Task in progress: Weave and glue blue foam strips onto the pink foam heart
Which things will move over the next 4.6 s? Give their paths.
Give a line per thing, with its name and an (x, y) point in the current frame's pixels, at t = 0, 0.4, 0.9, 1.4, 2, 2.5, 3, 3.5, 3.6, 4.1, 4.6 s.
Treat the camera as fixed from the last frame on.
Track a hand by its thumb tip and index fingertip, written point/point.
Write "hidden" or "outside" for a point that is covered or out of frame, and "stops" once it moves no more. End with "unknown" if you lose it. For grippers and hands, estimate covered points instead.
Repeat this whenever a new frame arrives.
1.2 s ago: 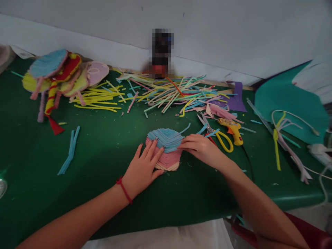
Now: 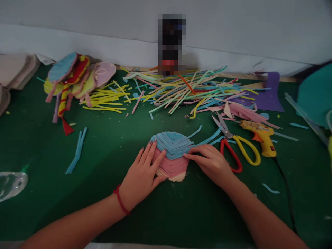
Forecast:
left hand: (168, 176)/(166, 151) (167, 173)/(165, 150) (173, 189)/(175, 161) (173, 188)/(173, 157) (170, 183)/(167, 154) (165, 172)/(163, 148) (164, 171)/(166, 150) (164, 178)/(172, 157) (164, 177)/(172, 156) (163, 170)/(169, 151) (167, 178)/(179, 159)
right hand: (196, 156)/(184, 156) (194, 157)/(183, 156) (196, 156)/(186, 156) (183, 167)/(174, 156) (183, 169)/(171, 155) (182, 170)/(170, 158) (180, 173)/(171, 159) (184, 177)/(176, 156) (183, 178)/(174, 157) (187, 171)/(179, 150) (238, 150)/(242, 145)

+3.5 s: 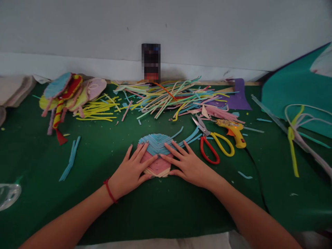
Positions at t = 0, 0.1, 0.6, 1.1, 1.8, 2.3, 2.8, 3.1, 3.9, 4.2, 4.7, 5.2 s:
red and yellow scissors: (209, 138) (209, 138) (209, 138) (207, 136) (211, 134) (216, 134) (212, 136) stops
left hand: (153, 176)/(159, 156) (152, 175)/(158, 155) (151, 169)/(155, 151) (155, 176)/(165, 157) (156, 173)/(164, 156) (158, 175)/(164, 155) (157, 175)/(165, 155) (158, 175)/(165, 155) (159, 177)/(164, 155) (159, 177)/(164, 155) (159, 176)/(164, 156) (155, 174)/(161, 155)
right hand: (169, 173)/(161, 155) (169, 173)/(160, 155) (171, 166)/(163, 149) (215, 145)/(218, 141) (220, 138)/(222, 136) (206, 137)/(206, 129) (162, 176)/(165, 153) (162, 175)/(165, 151) (170, 164)/(172, 143) (174, 163)/(173, 143) (174, 156)/(174, 137) (235, 130)/(242, 132)

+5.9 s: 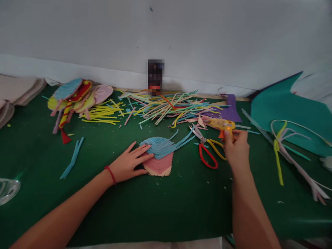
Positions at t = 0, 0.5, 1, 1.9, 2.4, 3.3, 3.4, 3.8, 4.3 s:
yellow hot glue gun: (223, 127) (179, 141) (179, 139) (182, 139) (182, 140) (188, 140) (192, 140) (195, 139) (191, 140)
left hand: (146, 170)/(153, 156) (150, 173)/(157, 160) (146, 142)/(148, 138) unknown
right hand: (226, 130)/(229, 132) (175, 152)/(184, 143) (177, 147)/(184, 142) (179, 147)/(186, 142) (179, 148)/(187, 143) (184, 151)/(193, 142) (188, 149)/(198, 141) (192, 148)/(201, 139) (188, 149)/(196, 141)

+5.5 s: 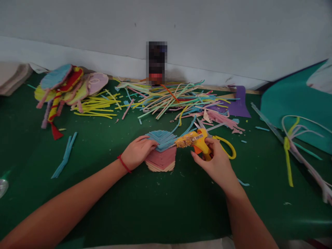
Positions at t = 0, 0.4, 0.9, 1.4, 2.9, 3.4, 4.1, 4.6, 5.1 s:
yellow hot glue gun: (197, 140) (192, 143) (186, 145) (186, 145) (195, 142) (198, 142) (201, 140) (206, 139) (188, 142)
left hand: (155, 146)/(157, 146) (154, 141)/(155, 143) (154, 142)/(156, 142) (154, 142)/(156, 143) (154, 143)/(156, 144) (154, 143)/(157, 144) (154, 143)/(156, 144) (152, 141)/(154, 142) (152, 138)/(152, 137)
right hand: (192, 153)/(201, 142) (191, 155)/(199, 145) (188, 156)/(192, 147) (189, 157)/(192, 148) (197, 154)/(201, 148) (198, 153)/(203, 147) (202, 151)/(207, 145) (201, 151)/(210, 144) (185, 155)/(193, 148)

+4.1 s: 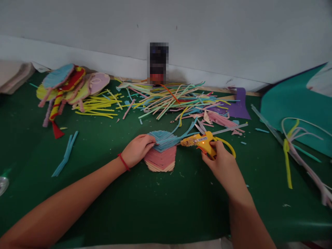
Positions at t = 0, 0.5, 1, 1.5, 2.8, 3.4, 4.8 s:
yellow hot glue gun: (201, 141) (205, 140) (188, 143) (180, 143) (163, 140) stops
long blue foam strip: (177, 140) (177, 140) (174, 137) (171, 134) (162, 131) stops
left hand: (154, 143)/(157, 144) (153, 141)/(154, 142) (152, 138)/(152, 137) (146, 131)/(147, 125) (137, 124)/(146, 138) (140, 127)/(147, 139) (141, 127)/(147, 138)
right hand: (202, 151)/(207, 146) (201, 152)/(210, 145) (184, 156)/(193, 148) (179, 155)/(185, 147) (165, 152)/(168, 144) (165, 152)/(168, 144) (165, 153)/(166, 147)

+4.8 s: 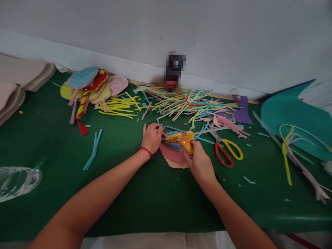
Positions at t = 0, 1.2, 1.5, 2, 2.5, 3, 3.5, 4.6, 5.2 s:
yellow hot glue gun: (183, 140) (190, 144) (193, 146) (195, 147) (199, 151) (202, 153) (204, 154) (230, 138) (233, 138)
left hand: (162, 127)/(166, 138) (162, 127)/(166, 138) (162, 127)/(166, 138) (162, 127)/(166, 138) (162, 127)/(166, 138) (162, 127)/(166, 138) (161, 127)/(166, 138) (161, 132)/(161, 132) (162, 132)/(163, 133)
right hand: (187, 150)/(187, 145) (193, 156)/(194, 151) (194, 158)/(196, 153) (197, 159)/(199, 155) (202, 163)/(203, 158) (206, 165)/(205, 161) (208, 167)/(207, 161) (226, 141)/(234, 140) (203, 140)/(200, 139)

